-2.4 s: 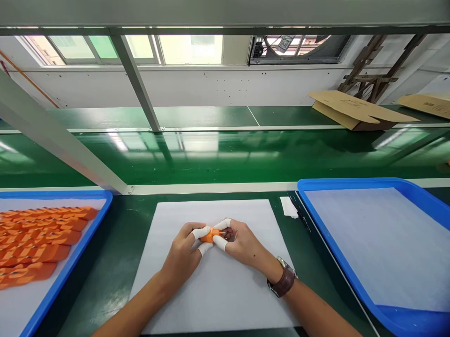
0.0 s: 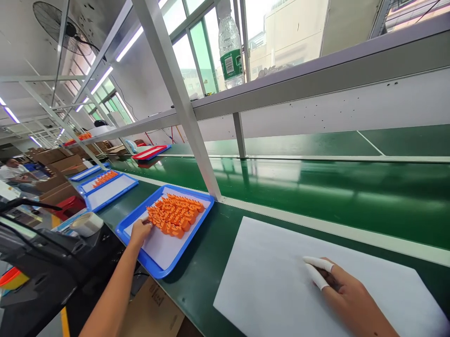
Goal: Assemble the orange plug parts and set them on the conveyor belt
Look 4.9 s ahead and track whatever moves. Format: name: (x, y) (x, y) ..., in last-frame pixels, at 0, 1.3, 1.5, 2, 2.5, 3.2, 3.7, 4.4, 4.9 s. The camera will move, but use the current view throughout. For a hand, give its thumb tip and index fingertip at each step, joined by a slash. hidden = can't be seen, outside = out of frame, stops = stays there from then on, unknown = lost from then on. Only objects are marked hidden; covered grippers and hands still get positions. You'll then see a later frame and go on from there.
right hand: (315, 276)/(305, 262) (309, 265)/(304, 265) (309, 256)/(310, 264) (321, 223)/(313, 223) (310, 229)/(298, 225) (309, 232)/(299, 226) (311, 230)/(301, 226) stops

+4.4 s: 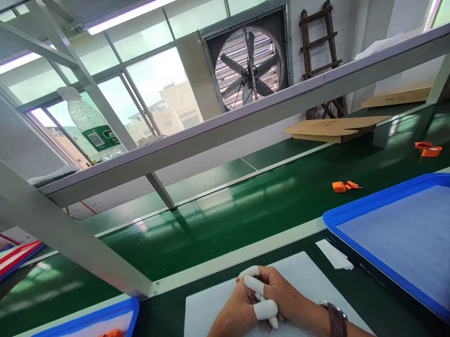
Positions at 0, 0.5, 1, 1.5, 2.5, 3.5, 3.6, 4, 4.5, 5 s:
orange plug with pronged cap: (341, 187) (341, 187) (341, 187) (341, 187) (341, 187) (264, 330) outside outside outside outside
left hand: (280, 307)/(281, 292) (280, 307)/(280, 291) (280, 310)/(278, 289) (280, 310)/(279, 291) (278, 305)/(277, 318) (255, 279)/(262, 276) (258, 291)/(261, 278) outside/(257, 306) outside/(255, 306) (253, 333)/(253, 322)
right hand: (245, 280)/(240, 281) (245, 282)/(239, 282) (245, 281)/(239, 283) (245, 282)/(240, 284) (249, 265)/(244, 262) (271, 280)/(246, 269) (272, 288)/(248, 269) (267, 308)/(255, 285) outside/(263, 320) outside/(258, 321)

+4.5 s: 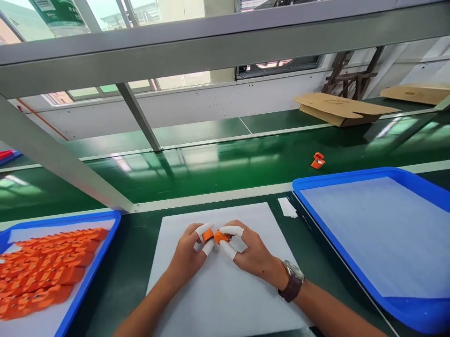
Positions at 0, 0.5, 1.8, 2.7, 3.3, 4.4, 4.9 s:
orange plug with pronged cap: (213, 236) (207, 239) (214, 235) (218, 232) (217, 234) outside (40, 330)
left hand: (211, 242)/(216, 227) (211, 240)/(212, 235) (215, 244)/(217, 234) (215, 245)/(213, 228) (216, 244)/(215, 230) outside outside
right hand: (227, 243)/(220, 233) (222, 245)/(217, 234) (222, 241)/(218, 236) (229, 228)/(219, 232) (226, 235)/(218, 230) (230, 253)/(220, 239) (229, 252)/(219, 239)

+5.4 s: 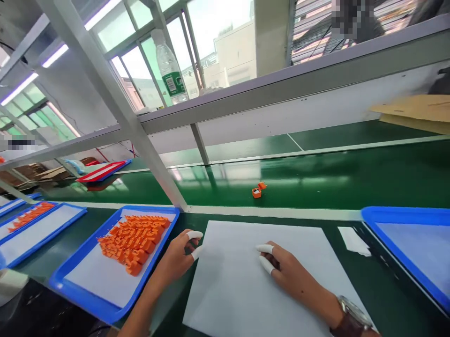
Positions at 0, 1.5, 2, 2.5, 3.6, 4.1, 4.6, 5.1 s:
orange plug with pronged cap: (258, 192) (260, 241) (250, 241) (251, 241) (258, 239) (263, 245) (266, 244) (257, 235)
left hand: (201, 246)/(202, 235) (255, 251)/(263, 245) (251, 251)/(257, 247) (255, 250)/(257, 245) (253, 257)/(259, 249) (256, 257)/(262, 248) (255, 257)/(264, 253) (253, 251)/(256, 236)
right hand: (266, 259)/(256, 251) (265, 251)/(261, 242) (263, 256)/(261, 247) (267, 259)/(257, 249) (267, 256)/(261, 248) (267, 255)/(263, 250) (268, 254)/(264, 248) (273, 242)/(267, 245)

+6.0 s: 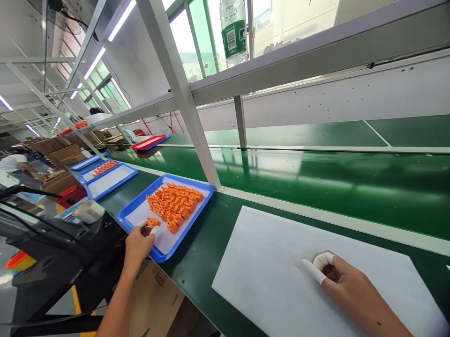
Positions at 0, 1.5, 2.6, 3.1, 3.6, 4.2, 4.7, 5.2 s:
orange plug with pronged cap: hidden outside (325, 246) (311, 244) (308, 251) (307, 252) (307, 245) (208, 205)
left hand: (157, 226)/(149, 220) (423, 218)/(405, 201) (294, 245)/(307, 239) (298, 254)/(308, 239) (295, 255)/(307, 249) (304, 260)/(309, 247) (302, 254)/(306, 239) (212, 212)/(201, 199)
right hand: (311, 271)/(321, 281) (322, 265)/(334, 269) (320, 257)/(315, 244) (319, 255)/(314, 244) (314, 259)/(308, 252) (332, 242)/(314, 248) (323, 248)/(310, 245) (318, 259)/(309, 252)

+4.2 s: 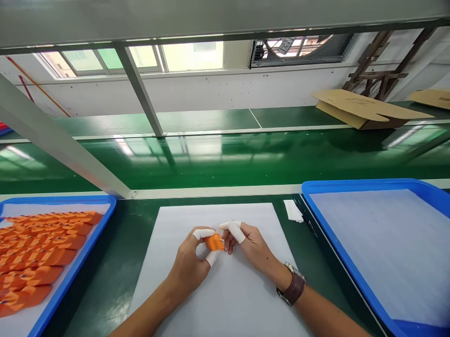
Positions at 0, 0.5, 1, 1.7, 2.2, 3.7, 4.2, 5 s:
orange plug with pronged cap: (214, 242) (213, 234) (70, 251) outside outside hidden hidden hidden
left hand: (214, 249)/(216, 235) (213, 244)/(214, 228) (77, 263)/(46, 249) outside (178, 239)/(186, 233) (226, 213)/(229, 209) (228, 212)/(229, 213) (230, 214)/(229, 215)
right hand: (229, 226)/(220, 234) (225, 233)/(217, 233) (222, 245)/(219, 238) (223, 252)/(218, 238) (219, 246)/(213, 242) (229, 210)/(226, 219) (230, 212)/(227, 219) (228, 214)/(227, 222)

